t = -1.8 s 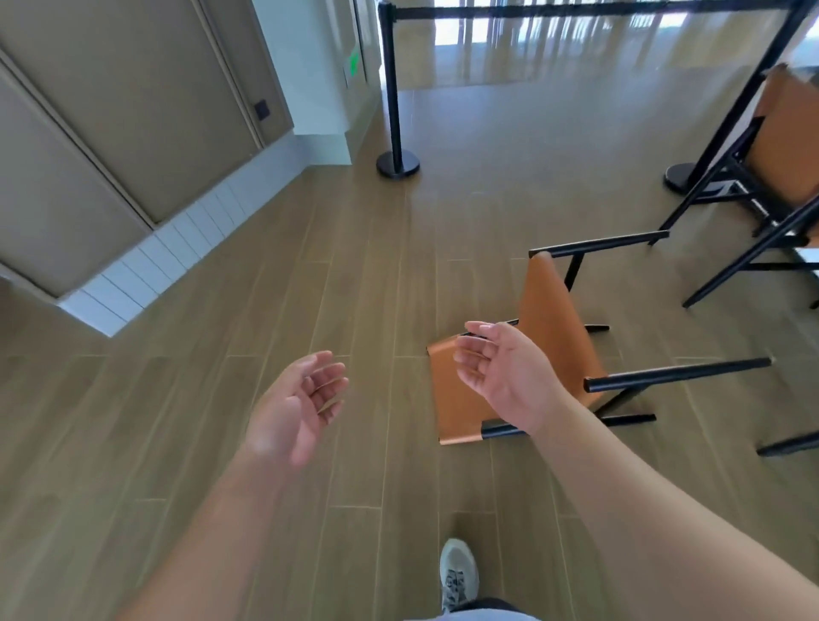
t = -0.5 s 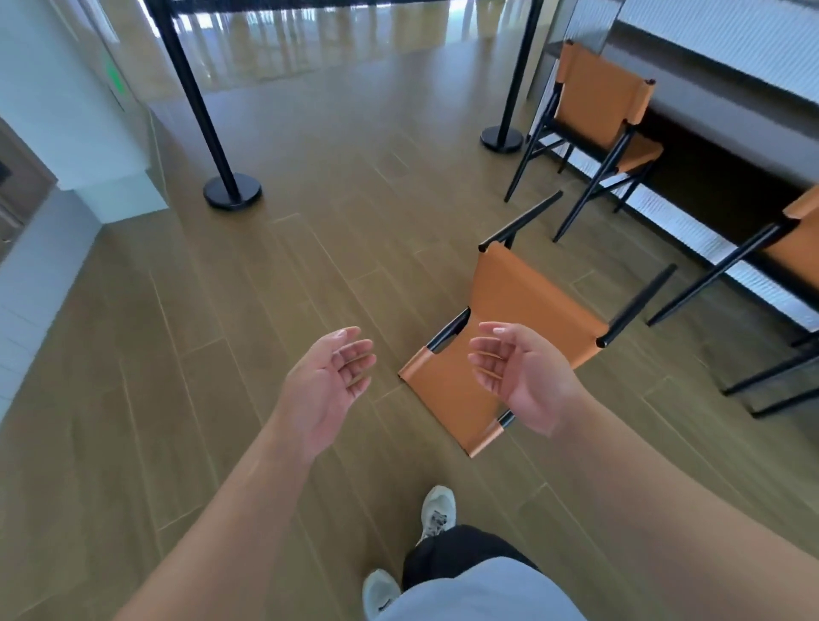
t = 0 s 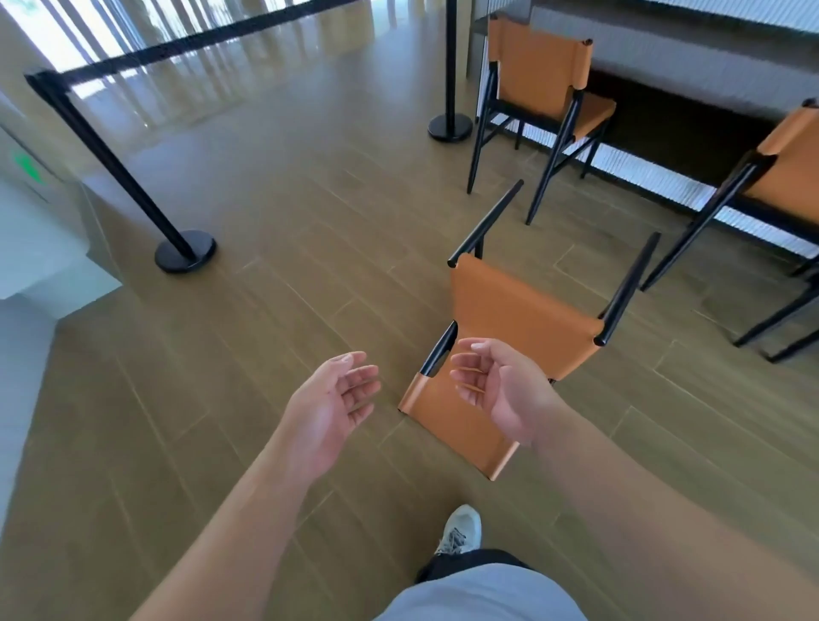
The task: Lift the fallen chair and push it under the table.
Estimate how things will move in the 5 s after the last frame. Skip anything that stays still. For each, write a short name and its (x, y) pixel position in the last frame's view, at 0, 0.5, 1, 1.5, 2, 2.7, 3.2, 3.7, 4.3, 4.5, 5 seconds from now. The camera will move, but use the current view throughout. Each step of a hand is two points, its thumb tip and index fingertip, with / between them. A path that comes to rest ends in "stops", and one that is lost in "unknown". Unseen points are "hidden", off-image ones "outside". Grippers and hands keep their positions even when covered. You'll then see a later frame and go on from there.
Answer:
orange chair with black frame: (505, 335) (505, 335) (505, 335) (505, 335) (505, 335) (505, 335) (488, 363) stops
left hand: (350, 360)/(367, 354) (425, 271)/(438, 273) (459, 238)/(472, 245) (457, 245)/(465, 252) (481, 331)/(483, 336) (457, 405)/(459, 401) (428, 425)/(450, 412) (424, 424)/(450, 410) (427, 423)/(451, 413) (426, 422)/(451, 415) (420, 415)/(449, 408)
right hand: (472, 351)/(459, 346) (516, 298)/(504, 291) (526, 305)/(518, 294) (506, 294)/(501, 285) (509, 360)/(506, 356) (473, 426)/(482, 418) (473, 457)/(472, 429) (466, 456)/(469, 425) (466, 452)/(465, 422) (463, 452)/(465, 421) (464, 451)/(460, 417)

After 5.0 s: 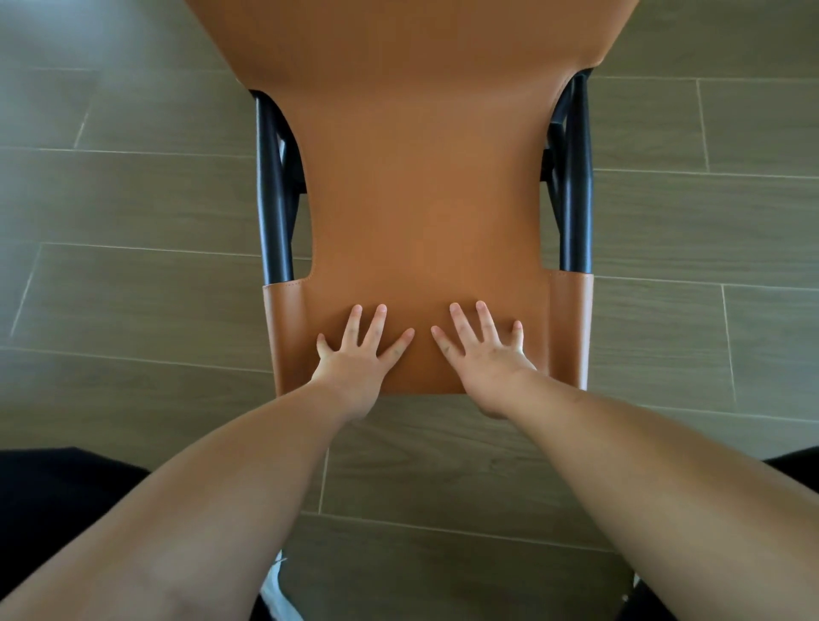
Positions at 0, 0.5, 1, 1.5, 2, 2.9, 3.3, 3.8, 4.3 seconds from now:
orange chair with black frame: (422, 134) outside outside outside outside outside outside outside outside
left hand: (356, 385)/(406, 324) (317, 320)/(427, 229) outside unknown
right hand: (499, 385)/(441, 324) (599, 301)/(472, 219) outside unknown

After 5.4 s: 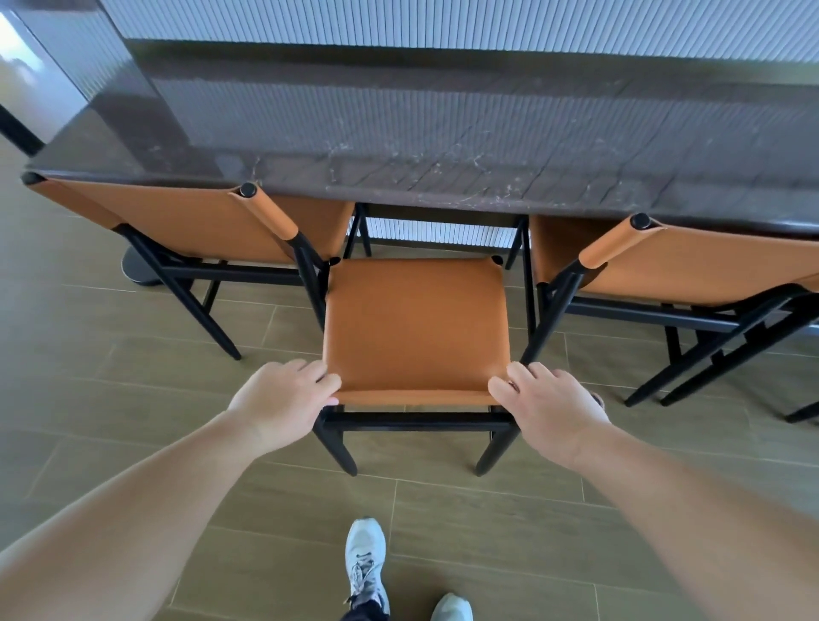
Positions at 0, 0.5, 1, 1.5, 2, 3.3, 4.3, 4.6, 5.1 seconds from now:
orange chair with black frame: (416, 352) (427, 296) (416, 243) (383, 217) (373, 204) (413, 188) (427, 204) (401, 209) (411, 202)
left hand: (321, 406)/(310, 401) (367, 294)/(363, 294) (344, 203)/(339, 195) (323, 173)/(315, 165) (322, 159)/(325, 150) (334, 159)/(321, 154) (345, 192)/(338, 184) (325, 186)/(316, 181) (346, 180)/(331, 182)
right hand: (547, 414)/(510, 396) (566, 297)/(535, 282) (527, 249)/(509, 231) (482, 226)/(476, 206) (469, 199)/(464, 184) (508, 190)/(489, 167) (523, 197)/(508, 184) (494, 220)/(476, 201) (508, 201)/(492, 187)

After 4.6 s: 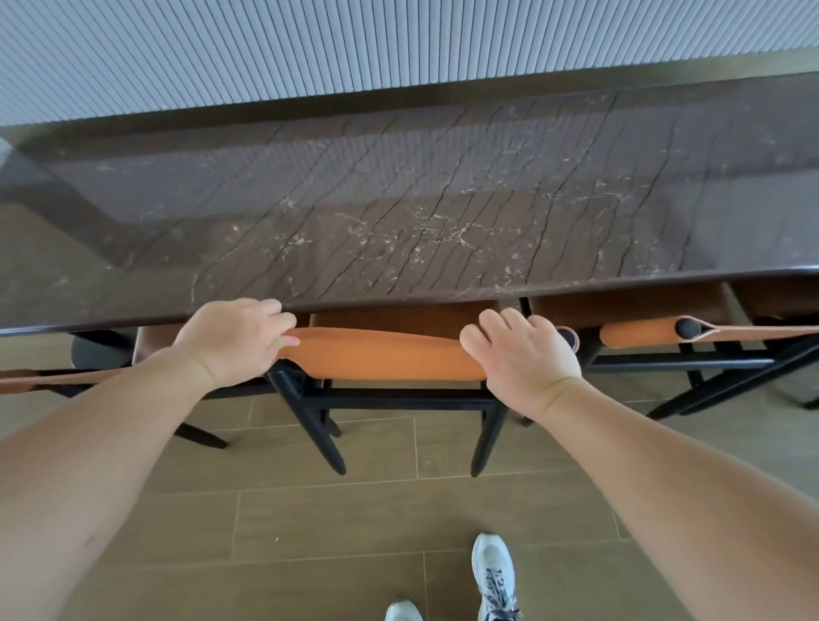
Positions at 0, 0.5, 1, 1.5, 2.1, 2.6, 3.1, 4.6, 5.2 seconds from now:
orange chair with black frame: (390, 361) (410, 350) (441, 342) (411, 348) (422, 348) (411, 349) (412, 352) (420, 343) (419, 342)
orange chair with black frame: (96, 375) (96, 375) (96, 375) (96, 375) (96, 375) (96, 375) (96, 375) (121, 372) (129, 373)
left hand: (286, 341)/(273, 338) (311, 330)/(293, 335) (358, 345)/(348, 343) (319, 340)/(306, 340) (330, 352)/(319, 352) (317, 348)/(304, 347) (309, 361)/(310, 352) (184, 367)/(187, 340) (193, 362)/(197, 340)
right hand: (510, 358)/(484, 338) (522, 325)/(500, 311) (572, 309)/(546, 295) (527, 342)/(508, 330) (541, 338)/(518, 325) (521, 345)/(501, 334) (519, 345)/(503, 332) (274, 370)/(268, 341) (256, 363)/(251, 335)

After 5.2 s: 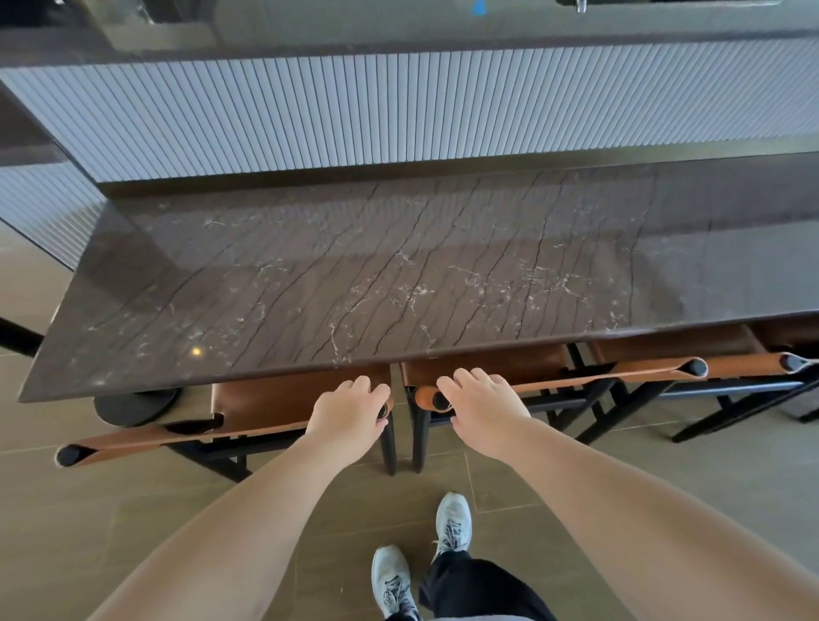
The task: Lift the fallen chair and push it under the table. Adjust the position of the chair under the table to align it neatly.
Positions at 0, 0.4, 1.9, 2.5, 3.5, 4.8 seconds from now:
orange chair with black frame: (544, 382) (541, 387) (547, 389) (527, 394) (527, 394) (561, 382)
orange chair with black frame: (742, 365) (742, 365) (742, 365) (742, 365) (742, 365) (814, 358)
left hand: (386, 410)/(382, 390) (386, 409)/(381, 393) (420, 410)/(409, 373) (495, 360)/(502, 359) outside (687, 376)/(681, 360)
right hand: (451, 409)/(441, 384) (434, 406)/(432, 387) (441, 405)/(438, 382) (598, 389)/(586, 386) outside (794, 368)/(776, 355)

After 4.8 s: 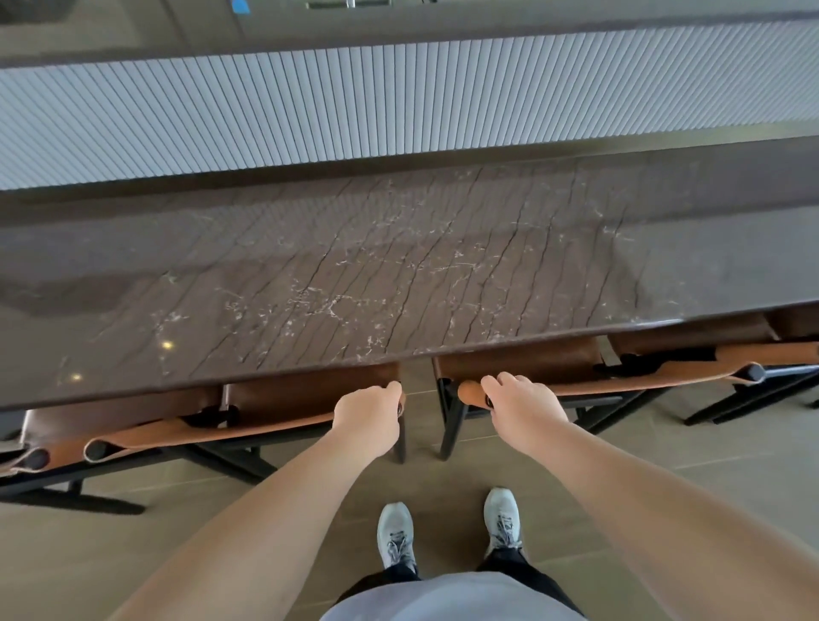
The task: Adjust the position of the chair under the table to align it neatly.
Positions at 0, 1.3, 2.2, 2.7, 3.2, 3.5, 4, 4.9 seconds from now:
orange chair with black frame: (269, 420) (281, 433) (287, 428) (280, 425) stops
left hand: (385, 414)/(390, 396) (408, 417)/(412, 404) (414, 409)/(421, 396) (458, 372)/(441, 345) (505, 356)/(515, 354) (569, 369)/(582, 371) outside outside
right hand: (497, 405)/(487, 390) (485, 402)/(484, 389) (489, 401)/(487, 390) (486, 398)/(482, 378) (562, 388)/(553, 384) (654, 393)/(640, 390) outside outside

